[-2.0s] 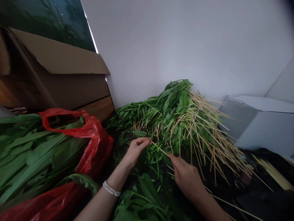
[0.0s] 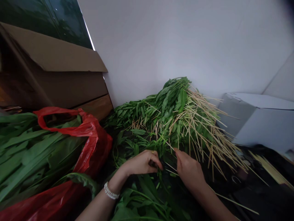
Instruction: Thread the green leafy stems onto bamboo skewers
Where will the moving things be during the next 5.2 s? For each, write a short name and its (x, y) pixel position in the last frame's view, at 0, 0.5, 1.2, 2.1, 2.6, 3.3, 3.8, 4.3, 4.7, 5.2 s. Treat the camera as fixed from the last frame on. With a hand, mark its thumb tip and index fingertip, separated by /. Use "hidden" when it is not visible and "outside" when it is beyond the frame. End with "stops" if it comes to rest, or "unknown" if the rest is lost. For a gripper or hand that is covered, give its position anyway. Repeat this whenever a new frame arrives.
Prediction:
bamboo skewer: (171, 147) (171, 147) (164, 152) (164, 152) (164, 152) (181, 146) (185, 145) (188, 144) (191, 143) (182, 145)
green leafy stem: (156, 168) (152, 157) (148, 151) (148, 153) (148, 153) (153, 149) (172, 156) (194, 164) (165, 146) (156, 148)
left hand: (159, 172)/(164, 170) (150, 150)/(150, 149) (148, 138)/(148, 136) (148, 139)/(149, 138) (149, 140)/(149, 138) (146, 136)/(154, 140) (144, 140)/(149, 136) (144, 149)/(153, 144) (148, 153)/(153, 149) (146, 138)/(146, 136)
right hand: (180, 157)/(173, 149) (179, 157)/(173, 149) (174, 161)/(166, 152) (175, 161)/(166, 152) (174, 161)/(166, 152) (185, 156)/(180, 148) unknown

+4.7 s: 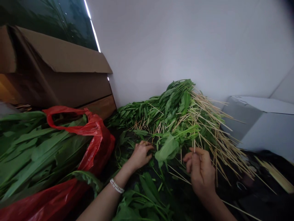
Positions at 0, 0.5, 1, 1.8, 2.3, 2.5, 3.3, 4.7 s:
bamboo skewer: (195, 146) (186, 147) (168, 154) (168, 155) (168, 155) (168, 155) (169, 152) (200, 144)
green leafy stem: (168, 147) (159, 149) hidden hidden hidden hidden hidden hidden
green leafy stem: hidden (147, 137) (148, 153) (150, 153) (150, 154) (150, 155) (148, 157) hidden
left hand: (150, 154)/(155, 151) (149, 139)/(149, 137) (150, 138)/(151, 134) (153, 142)/(154, 140) (154, 143)/(153, 141) (154, 144)/(153, 142) (155, 144)/(156, 141) (147, 153)/(147, 152)
right hand: (194, 156)/(190, 151) (188, 158)/(183, 152) (177, 163)/(170, 156) (177, 163)/(169, 156) (177, 164)/(169, 157) (176, 165)/(168, 157) (178, 161)/(171, 156) (198, 153)/(195, 151)

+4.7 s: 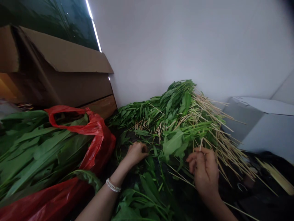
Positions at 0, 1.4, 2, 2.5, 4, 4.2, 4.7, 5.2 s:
bamboo skewer: (201, 145) (168, 155) (168, 156) (167, 157) (168, 140) (176, 129) (201, 78) hidden
left hand: (147, 153)/(147, 152) (152, 141)/(152, 140) (153, 143)/(153, 142) (153, 143)/(152, 143) (158, 162)/(160, 155) stops
right hand: (199, 153)/(196, 151) (175, 163)/(169, 158) (175, 164)/(169, 159) (175, 165)/(168, 159) (181, 149)/(175, 145) (188, 140)/(182, 135) (210, 86)/(204, 83) (213, 92)/(207, 88)

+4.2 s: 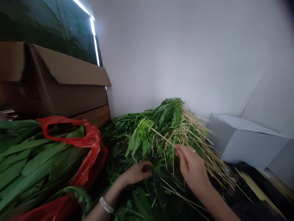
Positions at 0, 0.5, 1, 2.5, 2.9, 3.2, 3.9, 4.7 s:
bamboo skewer: (170, 142) (188, 100) hidden hidden hidden hidden hidden hidden
bamboo skewer: hidden hidden hidden (157, 176) (158, 176) (158, 175) (158, 176) (166, 168)
green leafy stem: hidden hidden hidden hidden hidden hidden (137, 168) (146, 169)
left hand: (152, 176)/(154, 170) (151, 175)/(154, 171) (152, 174)/(154, 170) (140, 148)/(141, 147) (127, 135)/(133, 136) (152, 147)/(147, 139) (141, 166)/(142, 160) (149, 161)/(151, 160)
right hand: (179, 152)/(174, 148) (195, 106)/(191, 103) (198, 110)/(193, 107) (171, 184)/(161, 178) (170, 184)/(161, 179) (170, 184)/(161, 180) (168, 184)/(161, 177) (175, 176)/(168, 168)

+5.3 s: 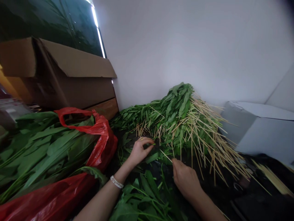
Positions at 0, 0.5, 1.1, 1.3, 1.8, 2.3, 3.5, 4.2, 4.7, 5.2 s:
bamboo skewer: (170, 160) (169, 156) (168, 156) (168, 156) (167, 157) (167, 159) (183, 148) (172, 155) (168, 157) (168, 158)
green leafy stem: (153, 157) (152, 157) (152, 158) (153, 158) (153, 157) (155, 159) (164, 149) (156, 151) (153, 161) (151, 161)
green leafy stem: hidden hidden hidden hidden hidden hidden hidden (144, 149) (155, 147) (155, 146)
left hand: (154, 146)/(155, 145) (156, 145)/(158, 144) (160, 150)/(160, 147) (160, 150)/(160, 147) (161, 149)/(161, 148) (163, 156)/(163, 153) (144, 141)/(144, 134) (150, 140)/(149, 138) (156, 144)/(158, 141) (156, 146)/(158, 140)
right hand: (177, 166)/(173, 166) (175, 163)/(170, 157) (175, 164)/(169, 155) (175, 164)/(169, 156) (175, 165)/(169, 157) (173, 167)/(167, 158) (187, 156)/(184, 149) (178, 164)/(172, 156) (174, 165)/(168, 157) (174, 165)/(168, 158)

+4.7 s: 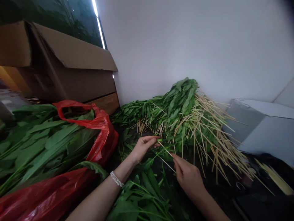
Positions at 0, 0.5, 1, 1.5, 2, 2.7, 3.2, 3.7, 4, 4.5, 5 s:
green leafy stem: (156, 143) (157, 142) (156, 146) (158, 147) (163, 152) hidden hidden hidden hidden hidden hidden
green leafy stem: hidden hidden hidden hidden (146, 171) (151, 149) (153, 150) (154, 151) (154, 151) (154, 151) (154, 155)
left hand: (157, 140)/(159, 138) (158, 142)/(159, 137) (158, 143)/(158, 142) (157, 140)/(160, 142) (159, 156)/(161, 152) (155, 139)/(156, 137) (157, 141)/(158, 139) (158, 144)/(158, 142) (158, 145)/(157, 143) (157, 142)/(161, 145) (161, 151)/(163, 159)
right hand: (176, 162)/(170, 154) (176, 162)/(170, 155) (175, 163)/(169, 155) (179, 162)/(173, 155) (178, 163)/(173, 161) (176, 162)/(171, 155) (176, 163)/(170, 155) (176, 164)/(169, 156) stops

